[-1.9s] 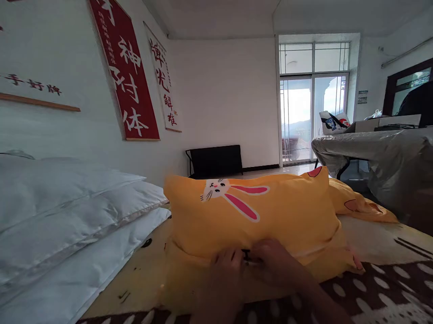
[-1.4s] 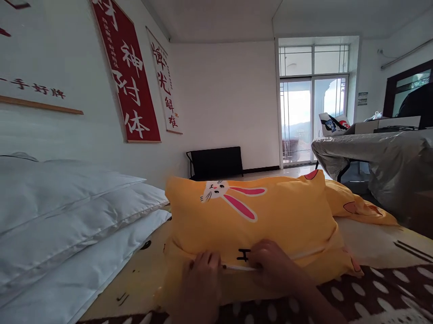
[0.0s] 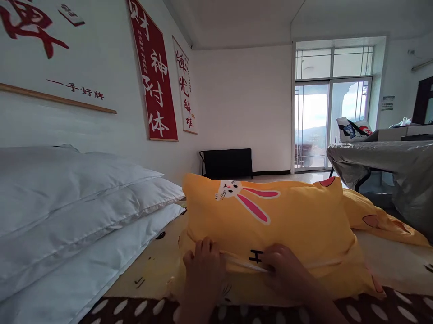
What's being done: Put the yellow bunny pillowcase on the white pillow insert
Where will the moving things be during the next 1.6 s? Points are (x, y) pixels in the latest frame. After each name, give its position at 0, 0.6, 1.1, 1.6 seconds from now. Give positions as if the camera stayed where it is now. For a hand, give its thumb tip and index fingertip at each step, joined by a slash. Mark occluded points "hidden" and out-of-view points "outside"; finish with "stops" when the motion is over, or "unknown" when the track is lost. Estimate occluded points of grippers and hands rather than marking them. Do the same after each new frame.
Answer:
left hand: (214, 253)/(217, 256) (207, 253)/(211, 255) (206, 259)/(204, 270) (209, 254)/(209, 264)
right hand: (274, 278)/(274, 276) (270, 279)/(271, 279) (270, 280)/(271, 281) (273, 287)/(271, 288)

